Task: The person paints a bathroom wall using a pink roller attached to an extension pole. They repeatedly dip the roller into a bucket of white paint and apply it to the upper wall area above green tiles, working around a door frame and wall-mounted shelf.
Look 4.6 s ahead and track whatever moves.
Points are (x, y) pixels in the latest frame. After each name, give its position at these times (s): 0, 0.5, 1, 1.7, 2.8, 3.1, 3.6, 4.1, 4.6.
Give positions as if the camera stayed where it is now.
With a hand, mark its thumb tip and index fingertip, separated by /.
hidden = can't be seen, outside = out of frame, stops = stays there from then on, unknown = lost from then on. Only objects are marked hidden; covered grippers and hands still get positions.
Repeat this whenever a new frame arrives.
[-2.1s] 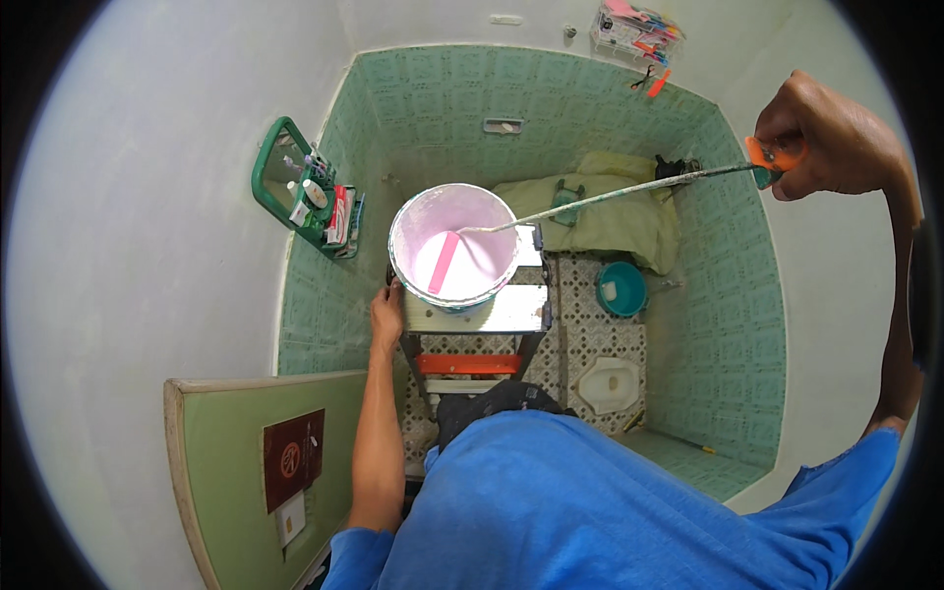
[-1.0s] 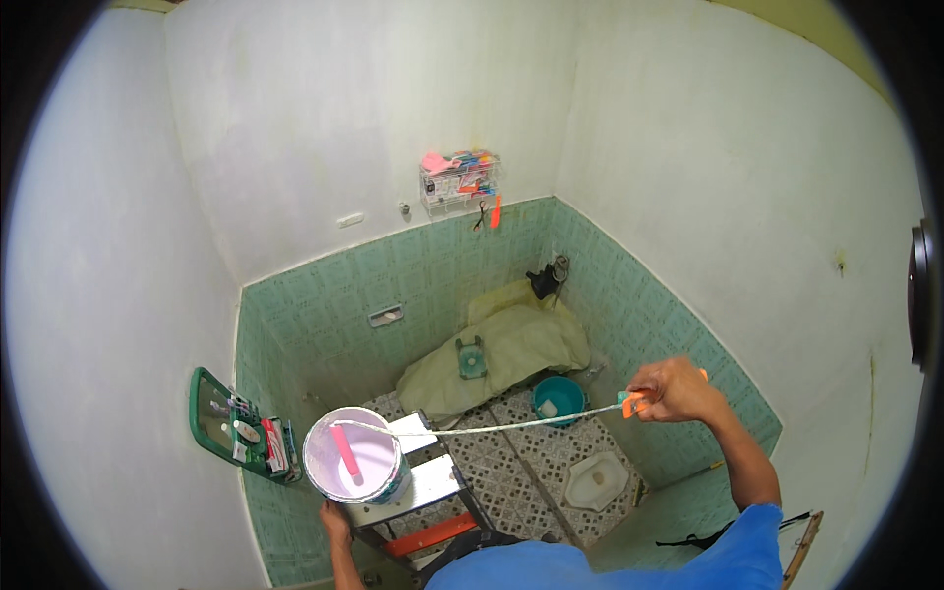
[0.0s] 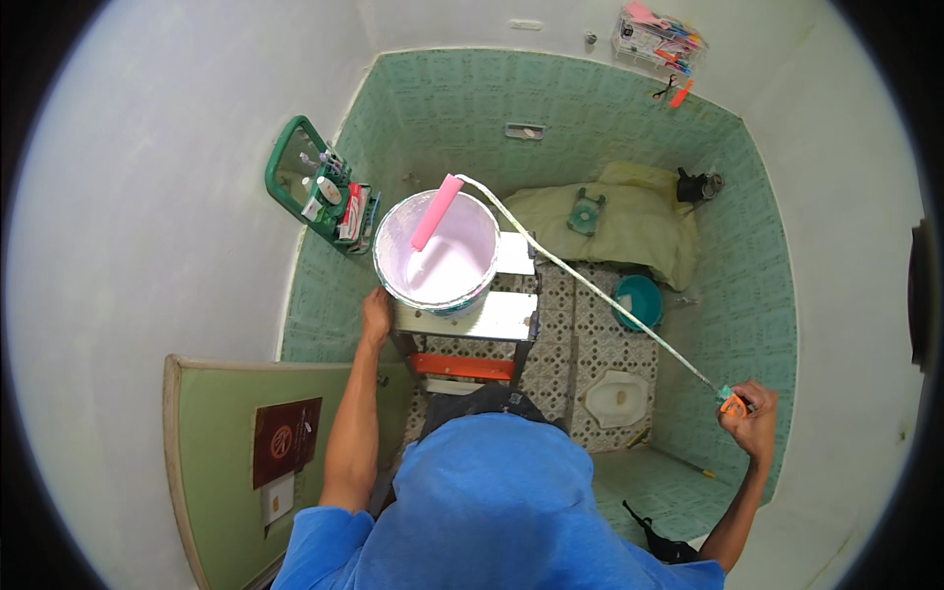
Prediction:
long-handled pink paint roller: (575, 274) (560, 297) (551, 312) (489, 268) hidden hidden (105, 536) hidden (189, 518)
left hand: (384, 291)/(392, 297) (388, 295)/(392, 286) (392, 279)/(397, 291) (396, 275)/(400, 286) (222, 567)/(204, 542) (199, 574)/(187, 561) (222, 548)/(223, 547) (184, 561)/(183, 557) (323, 524)/(323, 521)
right hand: (725, 412)/(733, 399) (702, 441)/(707, 425) (676, 455)/(673, 451) (645, 442)/(641, 443) (200, 556)/(190, 543) (188, 572)/(182, 560) (296, 499)/(295, 490) (366, 416)/(370, 415) (377, 395)/(379, 397)

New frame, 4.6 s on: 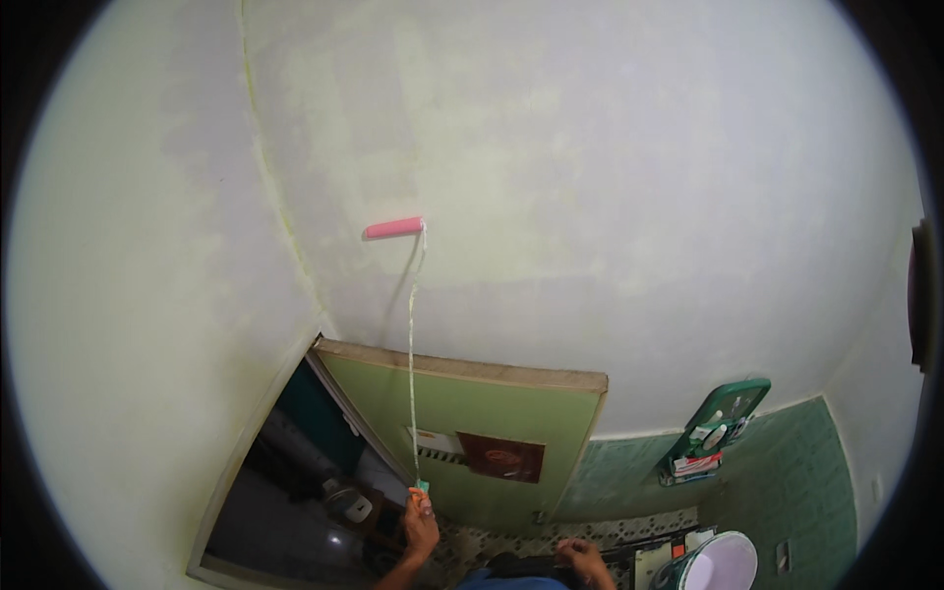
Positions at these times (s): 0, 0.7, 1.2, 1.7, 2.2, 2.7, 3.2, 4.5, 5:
long-handled pink paint roller: (411, 354) (402, 228) (376, 160) (436, 344) (464, 281) (477, 297) (396, 150) (320, 193) (350, 331)
left hand: (428, 500)/(426, 496) (423, 405)/(420, 399) (399, 327)/(403, 329) (456, 501)/(456, 497) (501, 458)/(500, 453) (520, 466)/(517, 460) (426, 312)/(431, 322) (352, 356)/(367, 372) (375, 470)/(380, 470)

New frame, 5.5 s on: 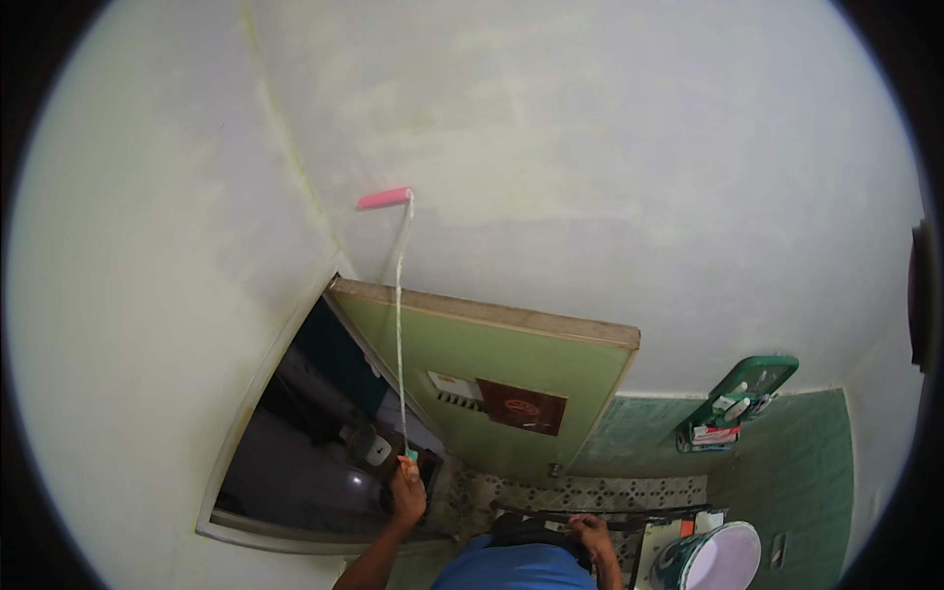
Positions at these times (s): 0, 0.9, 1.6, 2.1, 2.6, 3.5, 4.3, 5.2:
long-handled pink paint roller: (398, 327) (427, 267) (495, 339) (509, 324) (513, 325) (614, 328) (552, 350) (549, 330)
left hand: (415, 467)/(418, 466) (452, 438)/(454, 437) (474, 492)/(472, 489) (514, 478)/(516, 479) (531, 487)/(533, 489) (539, 511)/(540, 500) (546, 473)/(553, 466) (552, 460)/(560, 457)
right hand: (573, 522)/(570, 521) (576, 520)/(573, 521) (568, 520)/(565, 518) (574, 523)/(570, 522) (570, 507)/(566, 506) (562, 503)/(561, 493) (528, 506)/(534, 502) (540, 493)/(545, 486)

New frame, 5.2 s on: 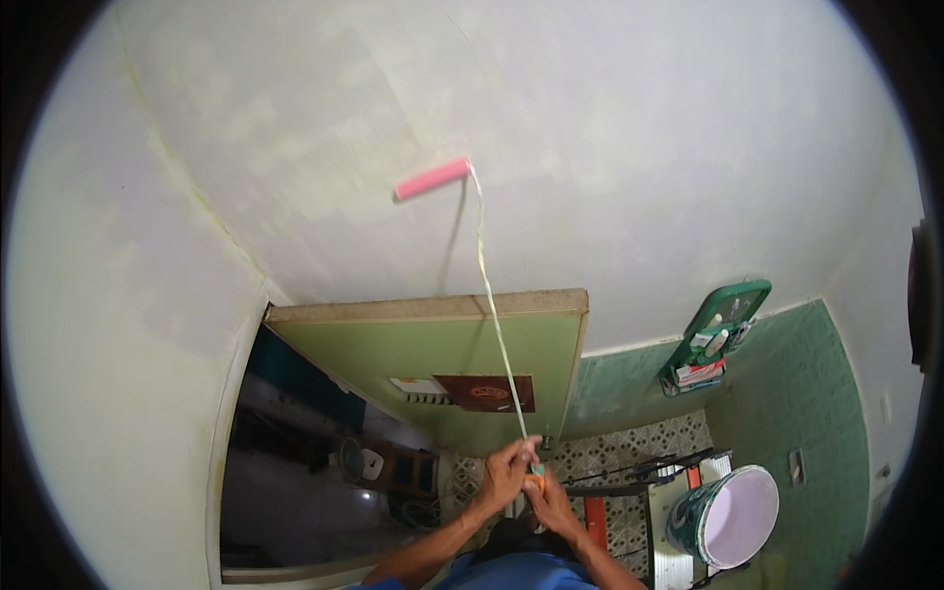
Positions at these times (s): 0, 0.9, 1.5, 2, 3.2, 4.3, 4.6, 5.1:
long-handled pink paint roller: (493, 310) (464, 246) (463, 289) (483, 316) (464, 189) (446, 271) (435, 299) (440, 331)
left hand: (528, 445)/(537, 439) (495, 390)/(504, 383) (492, 425)/(503, 417) (515, 446)/(526, 440) (495, 342)/(505, 338) (476, 415)/(489, 411) (466, 431)/(478, 426) (464, 454)/(475, 450)
right hand: (526, 480)/(531, 470) (494, 429)/(499, 422) (493, 460)/(499, 456) (517, 480)/(525, 476) (502, 390)/(507, 384) (482, 451)/(489, 445) (472, 469)/(482, 459) (469, 492)/(479, 482)

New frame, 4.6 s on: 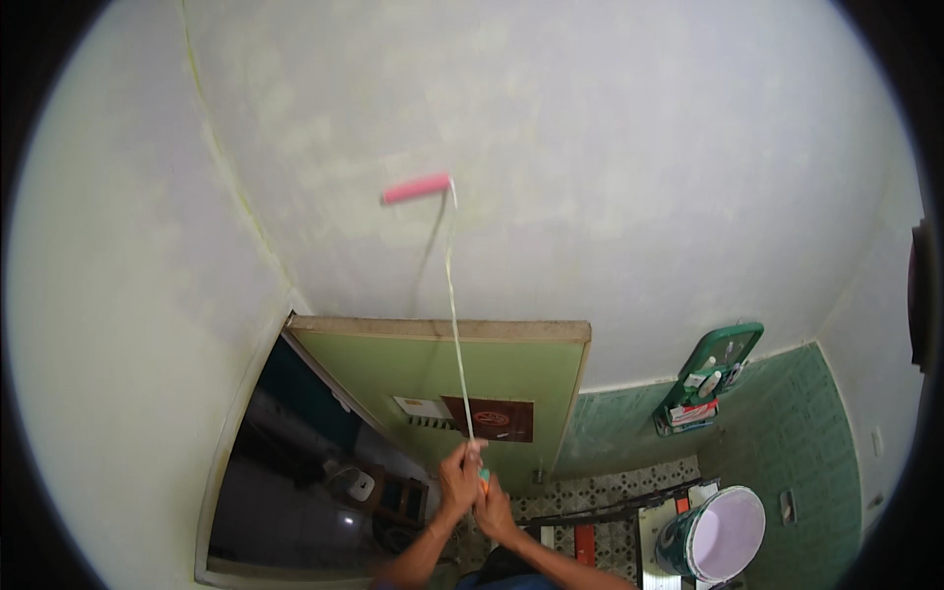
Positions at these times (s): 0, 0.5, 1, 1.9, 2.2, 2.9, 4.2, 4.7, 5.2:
long-handled pink paint roller: (454, 324) (455, 355) (430, 319) (558, 369) (810, 485) outside outside outside outside
left hand: (472, 445)/(484, 443) (468, 469)/(478, 467) (453, 438)/(464, 437) (625, 511)/(624, 504) (689, 482)/(688, 481) (670, 487)/(661, 489) stops
right hand: (474, 484)/(483, 476) (467, 507)/(477, 499) (456, 480)/(467, 471) (571, 540)/(582, 525) outside unknown

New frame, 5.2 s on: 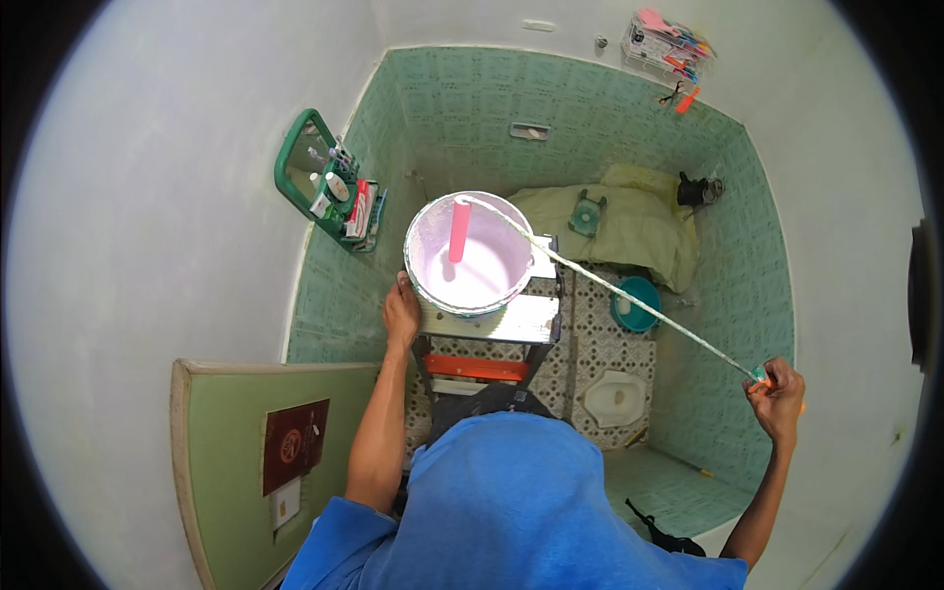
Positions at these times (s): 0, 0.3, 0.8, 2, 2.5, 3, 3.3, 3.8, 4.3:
long-handled pink paint roller: (608, 286) (599, 295) (590, 297) (575, 315) (581, 284) (581, 303) (576, 302) (561, 309) (479, 270)
left hand: (403, 278)/(408, 283) (406, 277)/(409, 285) (405, 277)/(409, 286) (404, 276)/(410, 286) (404, 275)/(410, 286) (403, 278)/(408, 287) (400, 279)/(407, 289) (395, 280)/(407, 300) (378, 322)/(380, 323)
right hand: (753, 381)/(768, 380) (738, 388)/(750, 387) (720, 405)/(730, 403) (681, 452)/(688, 443) (676, 439)/(689, 434) (686, 423)/(703, 418) (681, 424)/(696, 417) (640, 443)/(652, 438) (603, 423)/(610, 413)

